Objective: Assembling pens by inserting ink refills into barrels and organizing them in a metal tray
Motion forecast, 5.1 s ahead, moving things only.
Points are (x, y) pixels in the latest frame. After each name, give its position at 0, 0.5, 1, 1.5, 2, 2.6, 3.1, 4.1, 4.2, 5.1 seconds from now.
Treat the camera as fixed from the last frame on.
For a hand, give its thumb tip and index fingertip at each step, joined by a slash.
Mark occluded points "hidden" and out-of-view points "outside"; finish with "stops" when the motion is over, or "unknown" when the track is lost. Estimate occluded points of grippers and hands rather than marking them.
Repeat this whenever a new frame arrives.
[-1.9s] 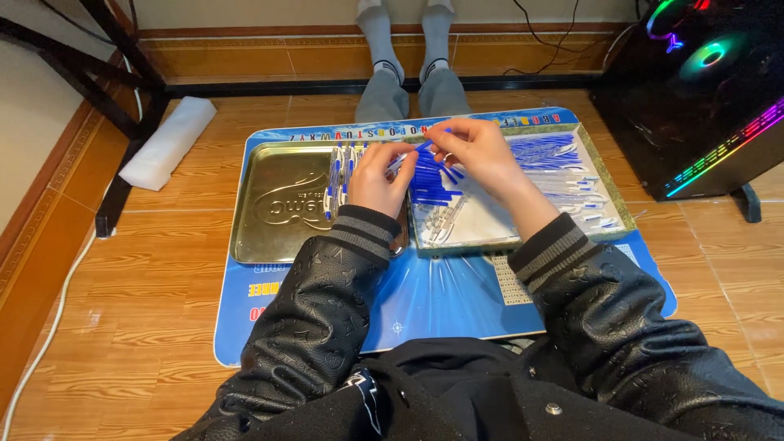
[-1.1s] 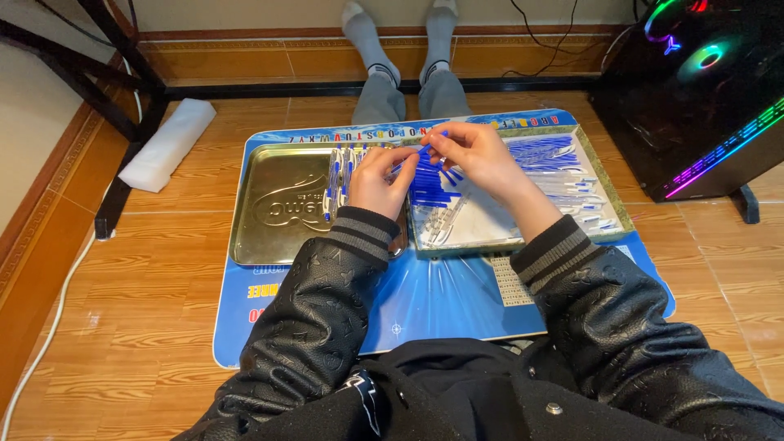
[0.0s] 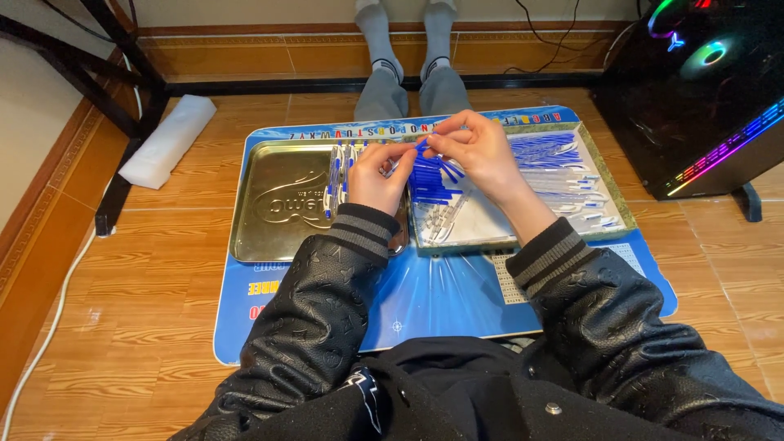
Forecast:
clear pen with white clip: (399, 160) (399, 161) (410, 165) (417, 164) (420, 146) (410, 136) (357, 135) (326, 179) (321, 188) (321, 188)
left hand: (414, 153)/(412, 145) (420, 156)/(414, 144) (425, 164)/(418, 163) (437, 165)/(428, 149) (416, 153)/(417, 144) (407, 148)/(402, 139) (353, 157)/(354, 139) (327, 191)/(318, 183) (349, 202)/(324, 174) (398, 228)/(364, 197)
right hand: (430, 141)/(434, 132) (427, 157)/(424, 149) (436, 173)/(426, 167) (438, 168)/(435, 151) (479, 128)/(467, 132) (486, 138)/(473, 140) (485, 141)/(472, 142) (532, 143)/(523, 144) (526, 164)/(524, 162) (511, 185)/(515, 173)

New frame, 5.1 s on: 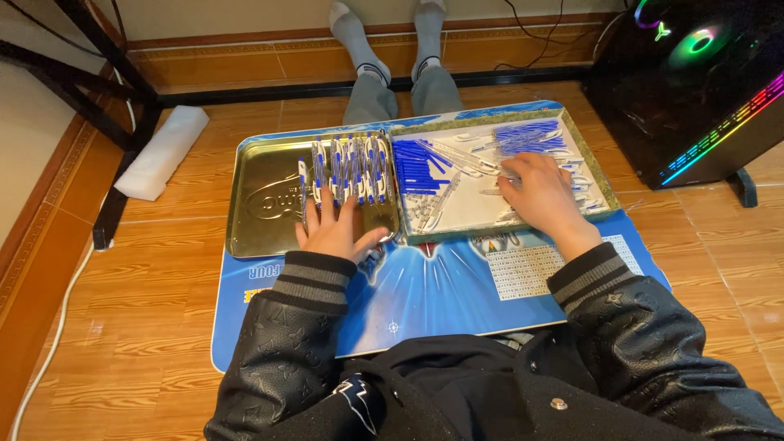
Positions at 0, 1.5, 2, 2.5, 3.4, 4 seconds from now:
clear pen with white clip: hidden (510, 130) (418, 134) (379, 154) (405, 164) (406, 164)
left hand: (388, 226)/(354, 197) (418, 170)/(420, 170) (400, 148)/(412, 152) (370, 137)/(383, 134) (414, 168)/(411, 158) (414, 170)/(413, 160)
right hand: (498, 180)/(503, 169) (485, 127)/(483, 118) (476, 125)/(475, 125) (443, 182)/(439, 180) (430, 231)/(425, 215) (429, 235)/(421, 223)

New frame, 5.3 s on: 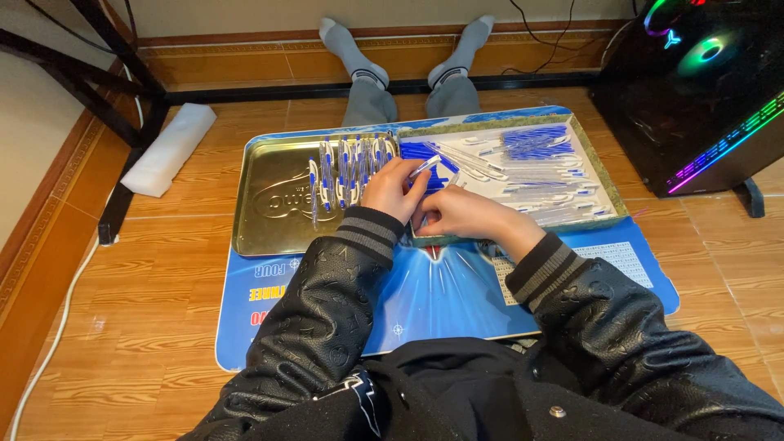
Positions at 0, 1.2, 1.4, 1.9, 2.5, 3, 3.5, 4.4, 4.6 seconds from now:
clear pen with white clip: (419, 170) (408, 158) (411, 158) (419, 176) stops
left hand: (426, 175)/(425, 167) (412, 161)/(417, 139) (411, 161)/(421, 135) (430, 178)/(435, 161) stops
right hand: (421, 241)/(436, 231) (426, 209)/(424, 200) (435, 190)/(433, 181) (438, 171)/(438, 164) (438, 169)/(441, 158) (438, 168)/(436, 153) (519, 162)/(520, 157) (522, 166)/(523, 160) (519, 157)/(520, 153)

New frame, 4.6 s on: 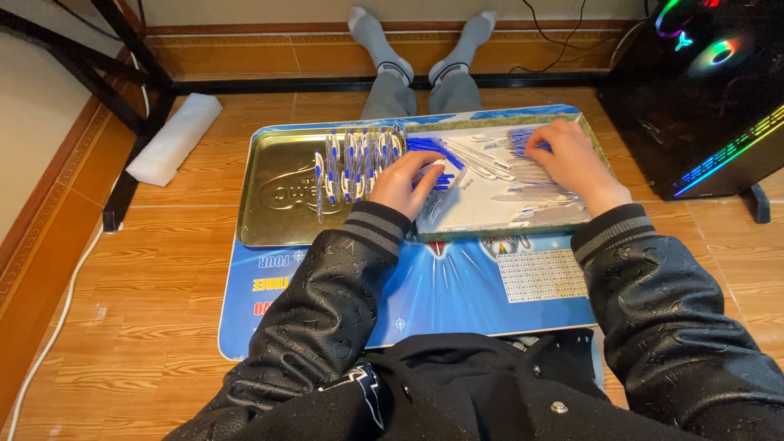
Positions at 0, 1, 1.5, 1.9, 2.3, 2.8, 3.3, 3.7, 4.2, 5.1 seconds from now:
clear pen with white clip: (429, 169) (426, 172) (430, 179) (426, 177) (431, 168) (426, 168) (426, 170) (424, 171) (408, 166) (404, 160)
thin ink refill: (534, 147) (473, 166) (456, 175) hidden hidden hidden hidden hidden hidden hidden
blue plastic tube: hidden hidden hidden hidden hidden hidden hidden (442, 158) (438, 141) (435, 135)
left hand: (439, 169)/(441, 158) (439, 172)/(443, 162) (444, 177)/(445, 172) (441, 173)/(442, 170) (442, 168)/(445, 161) (437, 167)/(440, 161) (439, 168)/(441, 161) (437, 165)/(440, 159) (427, 157)/(427, 149) (424, 149)/(423, 141)
right hand: (527, 153)/(529, 150) (476, 173)/(467, 169) (473, 177)/(465, 178) (485, 157)/(478, 157) (458, 159)/(451, 128) (447, 166)/(445, 152) (442, 168)/(446, 162) (439, 168)/(447, 163) (447, 128)/(445, 119) (447, 132)/(442, 121)

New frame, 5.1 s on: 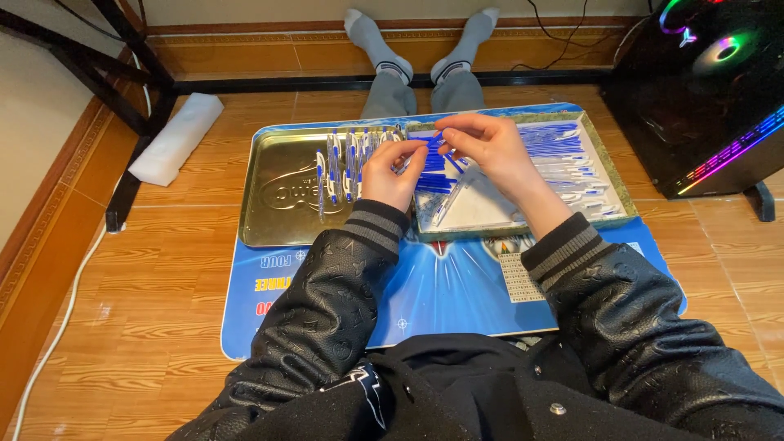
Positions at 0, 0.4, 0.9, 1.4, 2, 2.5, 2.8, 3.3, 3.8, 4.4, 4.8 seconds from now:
clear pen with white clip: (404, 162) (405, 161) (409, 165) (408, 170) (397, 153) (399, 147) (394, 139) (341, 142) (329, 155) (328, 149) hidden
left hand: (424, 150)/(424, 143) (424, 152)/(423, 143) (431, 157)/(431, 150) (429, 160)/(428, 152) (409, 146)/(418, 140) (412, 152)/(414, 124) (404, 152)/(408, 133) (358, 154)/(360, 134) (340, 173)/(341, 160) (351, 171)/(351, 166) (366, 167)/(359, 155)
right hand: (447, 134)/(442, 123) (441, 137)/(440, 133) (459, 138)/(447, 149) (460, 149)/(451, 167) (460, 147)/(453, 172) (455, 149)/(449, 172) (456, 148)/(449, 172) (455, 149)/(448, 173) (456, 152)/(450, 174) (454, 152)/(447, 175) (480, 170)/(480, 166)

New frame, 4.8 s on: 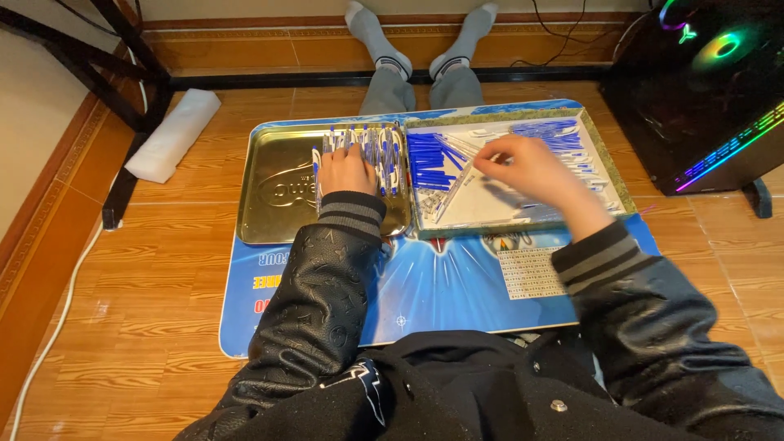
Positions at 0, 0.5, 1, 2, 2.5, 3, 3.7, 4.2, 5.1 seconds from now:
clear pen with white clip: hidden (539, 184) (534, 182) (452, 113) (402, 134) (365, 130) (400, 147) stops
left hand: (364, 165)/(358, 152) (372, 166)/(361, 143) (378, 164)/(374, 144) (424, 164)/(422, 170) (389, 127)/(403, 125) (378, 130)/(383, 110) (408, 153)/(410, 130) (409, 153)/(412, 133) (409, 155)/(412, 139)
right hand: (479, 168)/(479, 164) (517, 198)/(515, 180) (521, 197)/(518, 184) (509, 99)/(504, 92) (456, 144)/(450, 139) (472, 157)/(470, 146) (469, 148)/(467, 137) (461, 147)/(459, 141) (439, 225)/(436, 214)

